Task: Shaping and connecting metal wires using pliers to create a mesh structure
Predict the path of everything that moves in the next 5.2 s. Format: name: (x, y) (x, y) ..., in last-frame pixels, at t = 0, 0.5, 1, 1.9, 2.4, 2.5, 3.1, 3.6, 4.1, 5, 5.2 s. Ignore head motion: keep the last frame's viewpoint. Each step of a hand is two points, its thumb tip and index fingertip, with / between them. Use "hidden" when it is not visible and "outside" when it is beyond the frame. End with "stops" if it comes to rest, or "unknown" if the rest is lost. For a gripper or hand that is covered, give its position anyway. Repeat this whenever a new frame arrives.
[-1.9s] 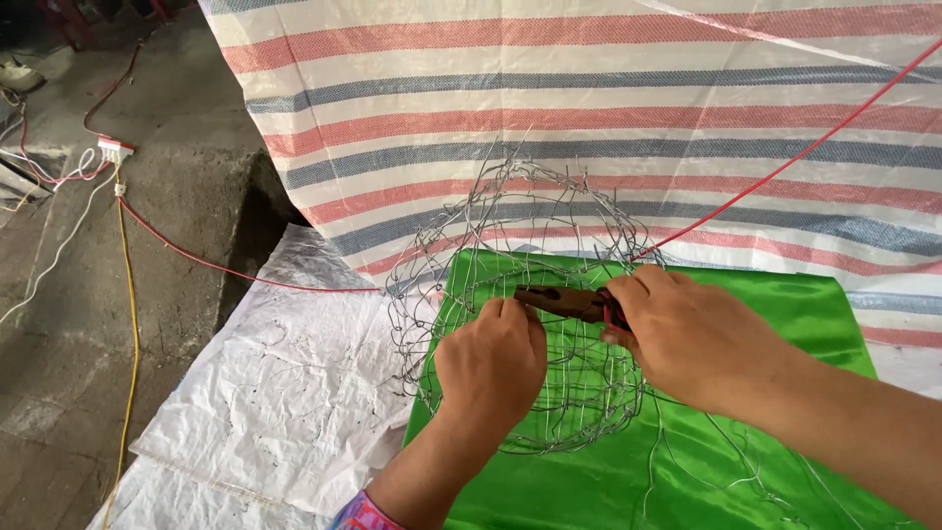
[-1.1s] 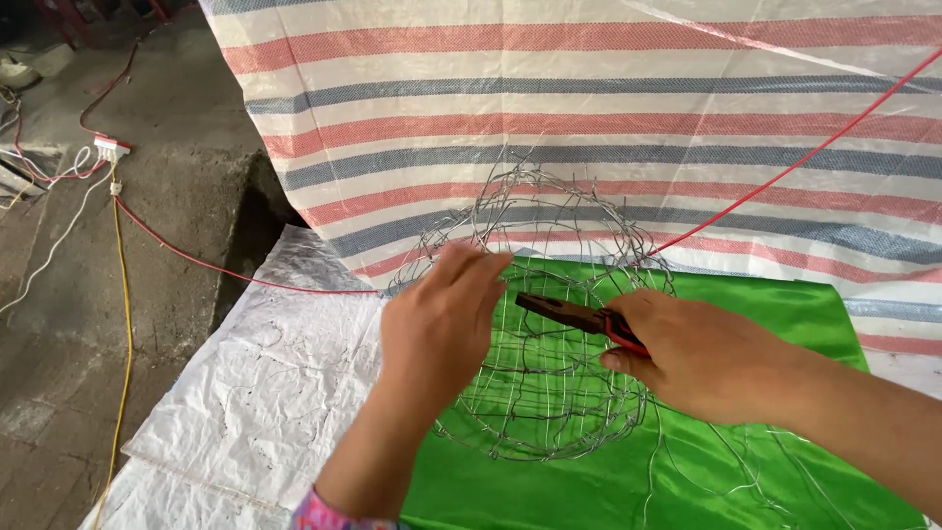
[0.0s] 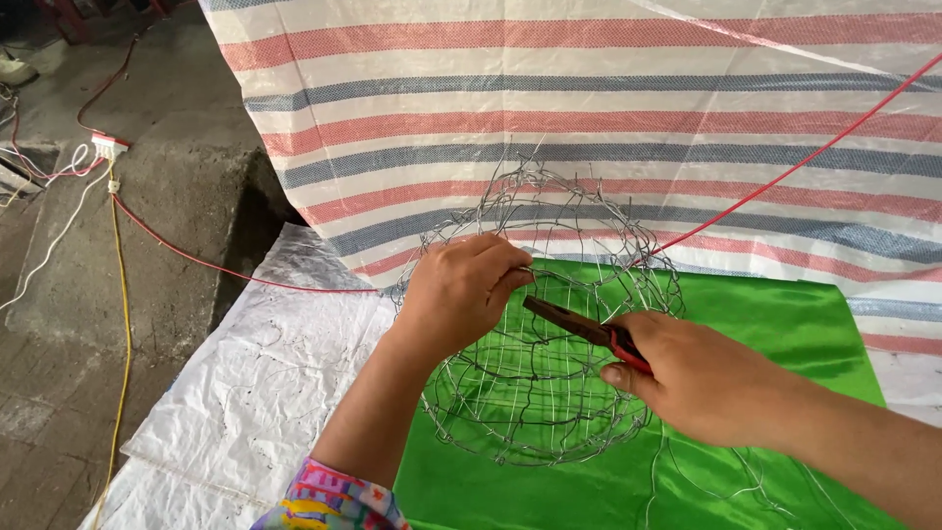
wire mesh basket: (536, 314) (534, 315) (530, 315) (535, 318) (537, 317) (538, 318) (534, 303) (540, 270) (532, 287) (542, 307) (542, 307)
red-handled pliers: (595, 333) (595, 343) (595, 334) (731, 460) (704, 482) (705, 480) (723, 477) (715, 456) (669, 443) (666, 502) (635, 493)
left hand: (525, 268)/(523, 265) (523, 293)/(527, 271) (546, 330)/(522, 262) (441, 314)/(413, 281) (433, 361)/(392, 324) (430, 360)/(396, 323) (395, 346)/(377, 318) (376, 352)/(365, 322) (417, 364)/(391, 337) (462, 435)/(408, 408) (495, 462)/(479, 445)
right hand: (609, 371)/(630, 365) (605, 380)/(628, 379) (609, 376)/(623, 358) (730, 513)/(685, 450) (704, 513)/(659, 486) (703, 522)/(658, 484) (721, 517)/(674, 476) (702, 487)/(676, 451) (660, 467)/(642, 424) (647, 526)/(659, 436) (616, 523)/(610, 463)

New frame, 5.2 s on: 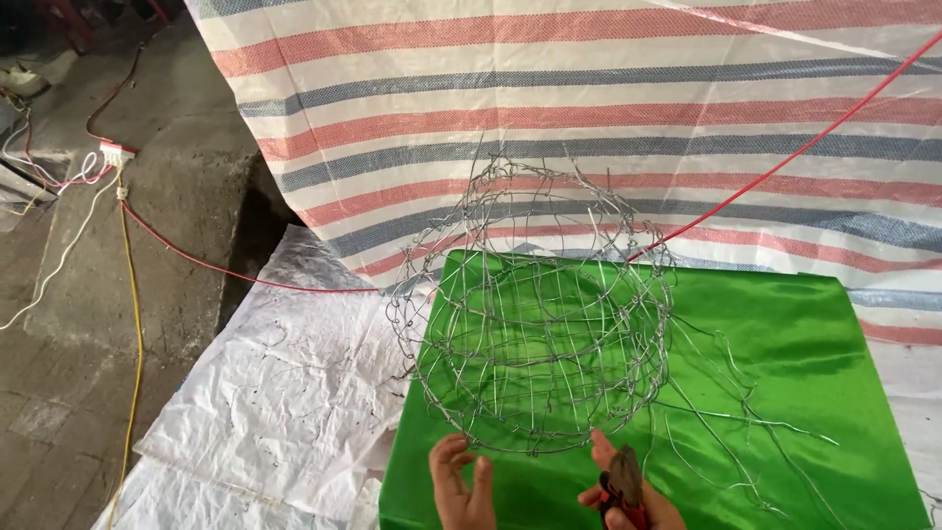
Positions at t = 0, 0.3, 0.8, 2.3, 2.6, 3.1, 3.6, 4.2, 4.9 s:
wire mesh basket: (530, 303) (529, 306) (531, 306) (554, 260) (552, 250) (561, 250) (563, 250) (565, 254) (557, 253)
red-handled pliers: (624, 487) (611, 483) (622, 472) (615, 488) (604, 488) (559, 477) (550, 461) (548, 467) (548, 472)
left hand: (485, 460)/(469, 443) (475, 456)/(484, 438) (489, 453)/(495, 447) (517, 399)/(505, 387) (523, 385)/(510, 374) (521, 370)/(528, 359) (529, 378)/(537, 378) (532, 385)/(536, 387) (532, 391)/(536, 393)
right hand: (606, 518)/(600, 458) (596, 512)/(587, 454) (605, 497)/(593, 446) (600, 519)/(589, 463) (593, 520)/(578, 469) (562, 516)/(530, 476) (561, 492)/(516, 486) (556, 500)/(516, 493) (555, 503)/(522, 513)

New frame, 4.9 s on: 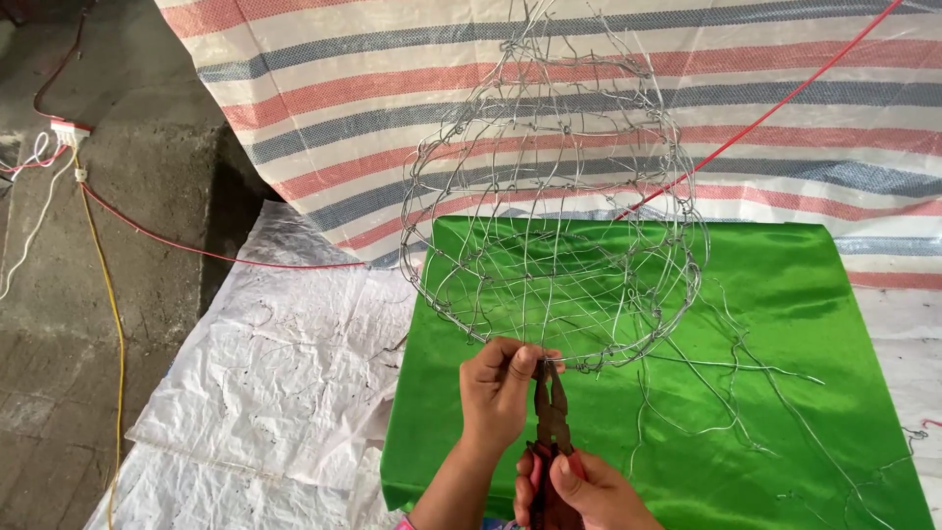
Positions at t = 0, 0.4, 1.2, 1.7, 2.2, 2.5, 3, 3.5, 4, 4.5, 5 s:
wire mesh basket: (555, 211) (555, 213) (559, 220) (554, 219) (558, 219) (560, 228) (561, 230) (559, 230) (556, 231) (542, 246) (534, 248)
red-handled pliers: (552, 433) (550, 434) (594, 433) (603, 429) (604, 432) (623, 403) (609, 384) (612, 403) (677, 375) (622, 384) (609, 386)
left hand: (534, 355)/(538, 357) (526, 355)/(530, 357) (541, 378)/(515, 369) (544, 381)/(509, 378) (558, 385)/(519, 382) (561, 391)/(522, 387) (557, 396)/(520, 392) (556, 395)/(518, 391) (550, 396)/(516, 392) (500, 415)/(476, 394) (529, 401)/(543, 371)
right hand: (561, 463)/(528, 473) (564, 469)/(523, 478) (596, 468)/(553, 445) (603, 462)/(561, 435) (608, 479)/(554, 447) (602, 433)/(574, 384) (595, 410)/(558, 362) (597, 432)/(562, 389) (657, 391)/(633, 369) (596, 410)/(583, 366) (585, 415)/(574, 369)

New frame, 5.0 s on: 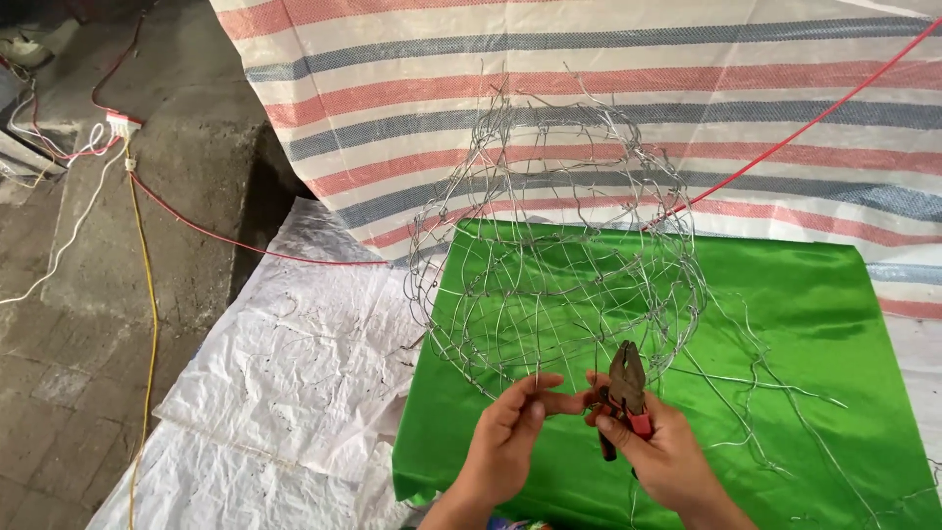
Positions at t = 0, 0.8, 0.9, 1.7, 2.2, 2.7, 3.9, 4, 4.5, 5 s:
wire mesh basket: (553, 256) (553, 265) (552, 262) (553, 276) (557, 277) (554, 278) (547, 280) stops
red-handled pliers: (624, 397) (625, 405) (624, 405) (632, 464) (616, 456) (611, 453) (599, 454) (598, 455) (601, 457) (651, 458)
left hand: (543, 407)/(558, 378) (554, 409)/(566, 395) (554, 411)/(568, 398) (569, 435)/(561, 375) (563, 407)/(581, 383) (564, 410)/(584, 406) (557, 411)/(576, 424) (556, 411)/(575, 425) (558, 412)/(575, 415) (561, 402)/(571, 368)
right hand: (599, 425)/(590, 379) (600, 433)/(589, 389) (599, 435)/(589, 391) (636, 510)/(594, 463) (627, 500)/(583, 462) (623, 487)/(577, 464) (609, 492)/(571, 471) (610, 491)/(573, 476) (609, 494)/(571, 479) (661, 501)/(616, 465)

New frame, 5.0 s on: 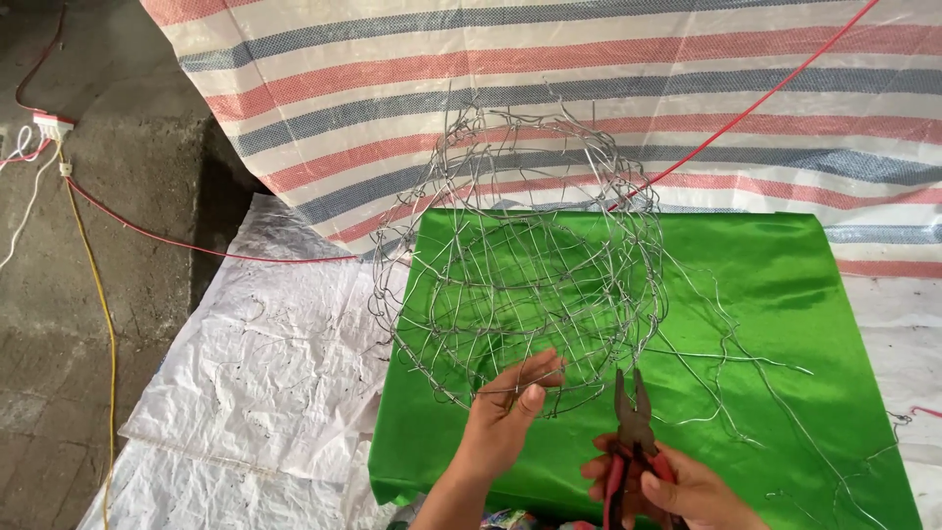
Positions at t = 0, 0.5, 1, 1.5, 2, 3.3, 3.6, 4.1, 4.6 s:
wire mesh basket: (518, 262) (497, 253) (498, 259) (499, 263) (497, 263) (498, 266) (498, 266) (491, 271) (494, 274)
red-handled pliers: (634, 437) (603, 427) (591, 421) (590, 424) (586, 426) (641, 426) (634, 431) (624, 439) (639, 436)
left hand: (541, 390)/(550, 355) (476, 370)/(508, 354) (477, 382)/(504, 368) (478, 386)/(505, 375) (476, 384)/(504, 374) (486, 446)/(446, 407) (498, 465)/(473, 453) (345, 344)/(356, 329) (357, 333)/(394, 315)
right hand: (645, 480)/(600, 446) (619, 463)/(573, 439) (604, 458)/(561, 431) (603, 452)/(566, 445) (601, 455)/(561, 450) (643, 459)/(608, 423) (633, 467)/(602, 429) (622, 476)/(597, 436) (633, 472)/(610, 420)

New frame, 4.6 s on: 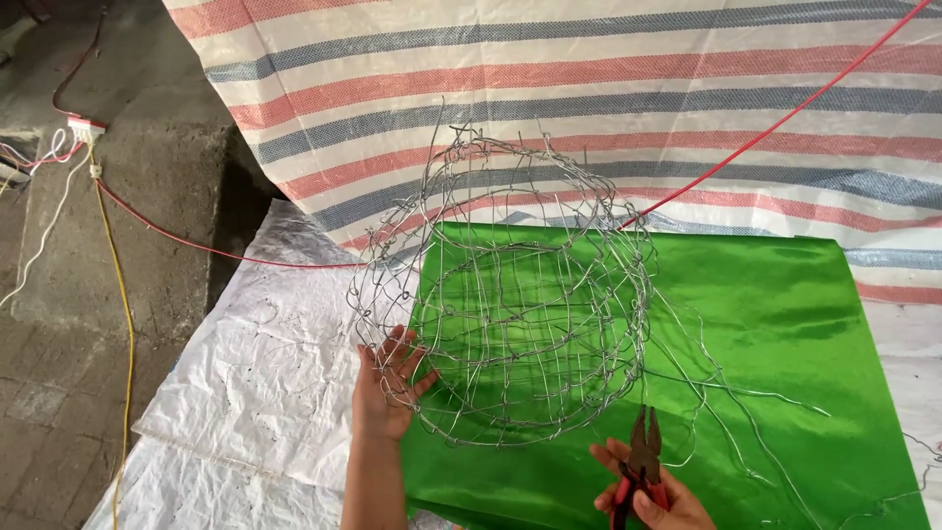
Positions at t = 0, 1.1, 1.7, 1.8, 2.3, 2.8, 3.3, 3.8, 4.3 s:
wire mesh basket: (500, 290) (506, 274) (506, 264) (503, 262) (449, 258) (465, 265) (492, 269) (503, 291) (485, 289)
red-handled pliers: (642, 465) (660, 461) (662, 463) (664, 463) (680, 457) (710, 459) (685, 462) (614, 472) (534, 472)
left hand: (361, 345)/(398, 328) (394, 364)/(410, 344) (391, 356)/(408, 338) (396, 358)/(405, 333) (383, 386)/(398, 340) (425, 411)/(410, 362) (494, 413)/(436, 377) (506, 459)/(468, 413) (431, 409)/(414, 381)
right hand: (633, 503)/(612, 447) (648, 493)/(627, 448) (650, 486)/(633, 439) (654, 485)/(636, 438) (667, 479)/(654, 433) (692, 489)/(683, 431) (672, 498)/(652, 438) (613, 518)/(582, 460) outside/(496, 506)

